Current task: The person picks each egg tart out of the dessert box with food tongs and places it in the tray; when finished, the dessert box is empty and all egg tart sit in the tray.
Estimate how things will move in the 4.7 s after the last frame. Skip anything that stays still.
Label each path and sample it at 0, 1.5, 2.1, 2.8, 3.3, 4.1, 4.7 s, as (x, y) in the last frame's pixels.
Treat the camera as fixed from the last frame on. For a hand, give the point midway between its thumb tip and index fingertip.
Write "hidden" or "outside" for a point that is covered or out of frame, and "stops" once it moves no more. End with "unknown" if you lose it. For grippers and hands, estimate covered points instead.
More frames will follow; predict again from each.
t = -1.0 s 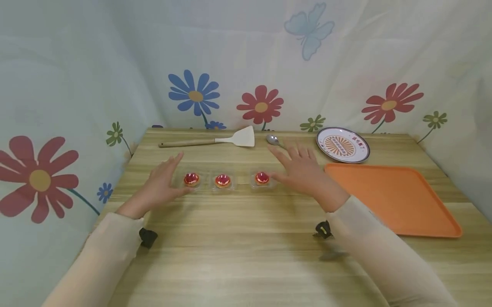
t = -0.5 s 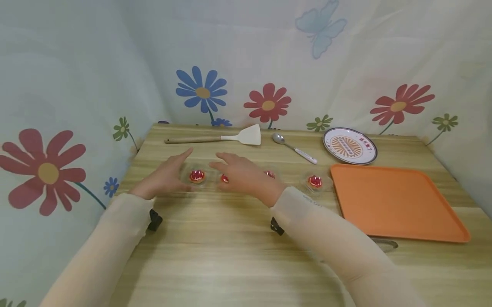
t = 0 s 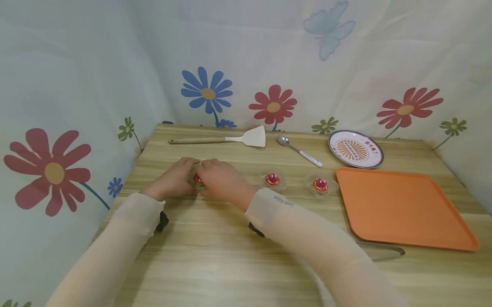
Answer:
clear plastic dome lid: (198, 177) (199, 171) (194, 177) (187, 207) (187, 210) stops
left hand: (197, 175) (192, 167) (182, 167) (183, 192) (181, 197) (205, 167) (228, 176)
right hand: (196, 180) (196, 166) (191, 164) (197, 193) (195, 196) (217, 170) (234, 178)

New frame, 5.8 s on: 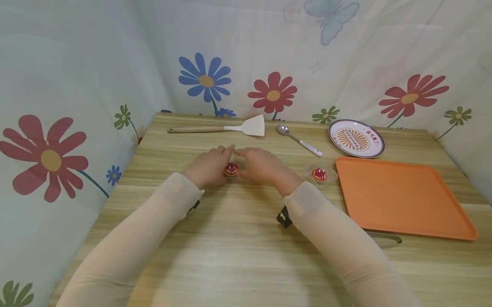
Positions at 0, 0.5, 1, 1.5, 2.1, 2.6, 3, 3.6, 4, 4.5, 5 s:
clear plastic dome lid: (233, 165) (233, 151) (233, 143) (231, 176) (231, 199) stops
left hand: (227, 162) (223, 146) (223, 137) (220, 161) (219, 184) (218, 187) (222, 167) (256, 152) (266, 163) stops
right hand: (232, 162) (235, 148) (237, 137) (237, 162) (236, 185) (236, 187) (240, 170) (262, 163) (267, 167) stops

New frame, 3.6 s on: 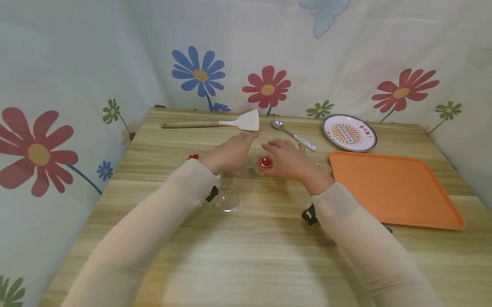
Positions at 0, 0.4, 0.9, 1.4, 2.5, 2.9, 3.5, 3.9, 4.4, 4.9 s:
clear plastic dome lid: (265, 162) (268, 162) (268, 161) (268, 160) (268, 160) (267, 159) (269, 155) (269, 148) (269, 157) (273, 184)
left hand: (250, 147) (260, 158) (258, 158) (258, 160) (256, 161) (256, 160) (261, 156) (265, 144) (264, 147) (261, 173)
right hand: (256, 159) (261, 163) (263, 161) (264, 163) (268, 165) (267, 162) (266, 153) (270, 145) (274, 146) (275, 171)

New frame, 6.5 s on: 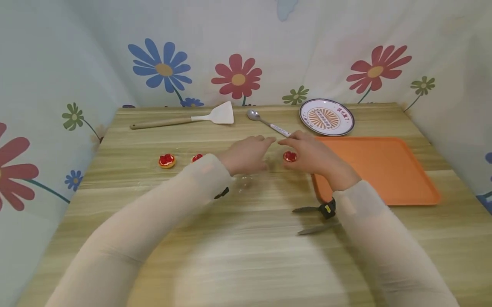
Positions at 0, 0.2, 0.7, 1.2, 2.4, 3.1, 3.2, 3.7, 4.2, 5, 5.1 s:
clear plastic dome lid: (290, 156) (290, 156) (292, 157) (292, 155) (290, 148) (292, 135) (292, 140) (293, 156) (293, 174) (291, 182) (291, 182)
left hand: (267, 154) (279, 152) (283, 158) (279, 155) (281, 152) (284, 128) (282, 131) (279, 144) (279, 160) (278, 168) (278, 168)
right hand: (276, 155) (284, 155) (285, 159) (287, 157) (288, 147) (296, 132) (296, 133) (297, 141) (296, 160) (297, 168) (297, 168)

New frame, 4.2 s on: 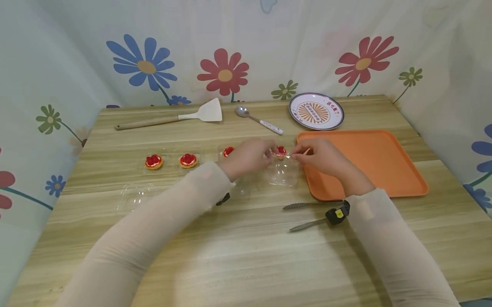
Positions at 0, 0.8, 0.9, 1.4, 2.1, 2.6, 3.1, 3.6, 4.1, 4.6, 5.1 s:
metal food tongs: (323, 213) (323, 213) (323, 213) (323, 213) (323, 213) (323, 213) (323, 213) (321, 218) (316, 212) (265, 167) (198, 149)
left hand: (269, 157) (268, 165) (268, 165) (261, 163) (175, 149) (148, 159) (148, 158) (146, 158) stops
right hand: (286, 156) (287, 165) (287, 165) (288, 163) (307, 196) (315, 219) (325, 219) (325, 220) (326, 214) (276, 171) (213, 153)

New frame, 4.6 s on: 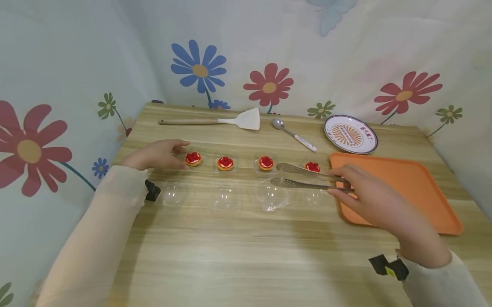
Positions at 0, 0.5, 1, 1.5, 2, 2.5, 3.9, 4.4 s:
metal food tongs: (315, 179) (250, 154) (218, 154) (213, 151) (210, 153) stops
right hand: (320, 185) (259, 159) (227, 157) (218, 156) (216, 159) stops

